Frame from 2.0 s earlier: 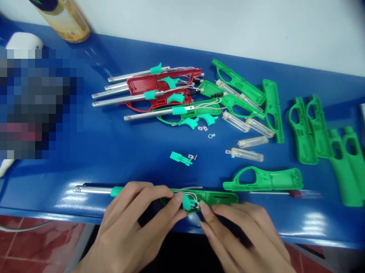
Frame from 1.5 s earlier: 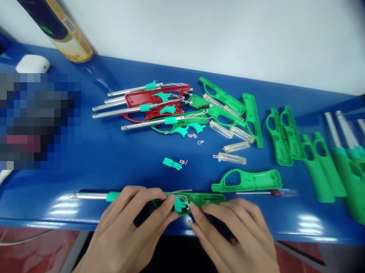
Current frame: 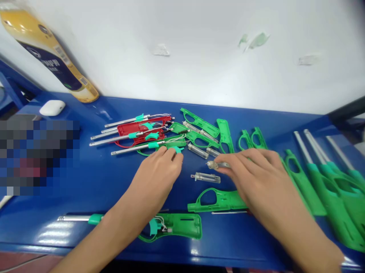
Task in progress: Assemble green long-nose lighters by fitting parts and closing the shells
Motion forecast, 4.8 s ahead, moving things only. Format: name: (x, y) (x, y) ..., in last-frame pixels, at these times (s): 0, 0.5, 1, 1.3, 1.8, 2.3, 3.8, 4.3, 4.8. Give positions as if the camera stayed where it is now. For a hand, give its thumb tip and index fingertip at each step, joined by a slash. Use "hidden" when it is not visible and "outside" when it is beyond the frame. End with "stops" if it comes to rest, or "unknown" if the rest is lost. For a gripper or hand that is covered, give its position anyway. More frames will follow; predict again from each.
clear fuel tank: (218, 165) (233, 187) (229, 176) (229, 169) (225, 166) (225, 165) (202, 187) (195, 197) (191, 216)
left hand: (173, 164)/(177, 167) (170, 165)/(176, 169) (177, 170)/(176, 165) (180, 171)/(181, 167) (181, 165)/(183, 170) (179, 169)/(181, 174) (188, 176)/(203, 182) (177, 184)/(196, 188) (171, 195)/(189, 201)
right hand: (221, 168)/(218, 165) (237, 189)/(232, 182) (237, 181)/(232, 174) (233, 174)/(229, 168) (230, 171)/(228, 165) (229, 172)/(227, 165) (210, 192)/(201, 185) (200, 202)/(183, 188) (191, 208)/(174, 206)

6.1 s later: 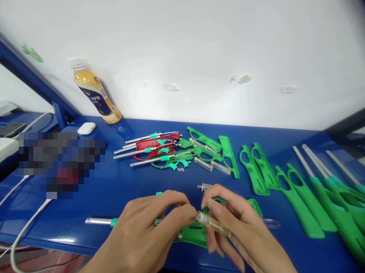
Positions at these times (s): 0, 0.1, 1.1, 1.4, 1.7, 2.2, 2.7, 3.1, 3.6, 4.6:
clear fuel tank: (213, 224) (214, 224) (199, 211) (199, 210) (199, 206) (194, 212) (210, 197) (210, 196) (211, 195) (188, 198)
small pale adjuster ring: hidden hidden hidden hidden hidden (186, 212) (198, 195) (198, 194) (198, 194) (178, 197)
teal plastic trigger piece: (159, 193) (159, 193) (159, 193) (159, 193) (159, 193) (159, 193) (163, 195) (162, 186) (161, 183) (161, 183)
left hand: (176, 210)/(193, 214) (181, 212)/(194, 217) (190, 206)/(190, 209) (185, 204)/(189, 210) (182, 207)/(190, 211) (178, 210)/(186, 217) (161, 194)/(167, 189) (161, 187)/(166, 179) (168, 187)/(171, 192) (160, 195)/(171, 198)
right hand: (207, 197)/(201, 210) (207, 198)/(201, 211) (193, 214)/(193, 213) (195, 211)/(199, 211) (199, 207)/(203, 211) (195, 213)/(197, 213) (206, 195)/(207, 196) (206, 195)/(206, 195) (204, 194)/(205, 192) (186, 199)/(182, 197)

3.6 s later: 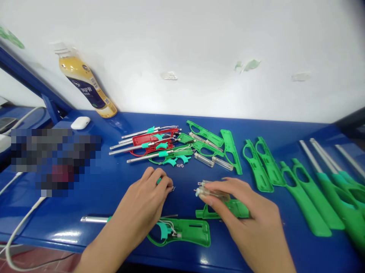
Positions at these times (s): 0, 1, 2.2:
clear fuel tank: (212, 194) (187, 197) (160, 216)
small pale adjuster ring: (198, 193) (176, 196) hidden
small metal valve lever: (173, 188) (166, 194) (146, 213)
left hand: (166, 184)/(170, 189) (156, 194)/(169, 197) (134, 210)/(123, 246)
right hand: (205, 192)/(205, 191) (185, 197)/(180, 196) (165, 220)/(155, 228)

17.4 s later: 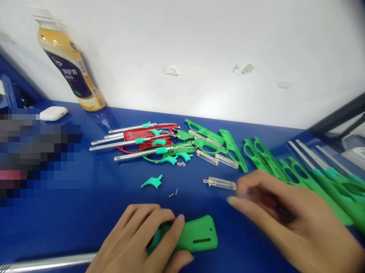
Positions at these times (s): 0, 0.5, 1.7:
red-handled screwdriver: (268, 201) (195, 198) (247, 239)
small silver screw: (176, 192) (181, 193) (215, 234)
right hand: (228, 200)/(236, 200) (184, 192)/(175, 195) (212, 233)/(206, 236)

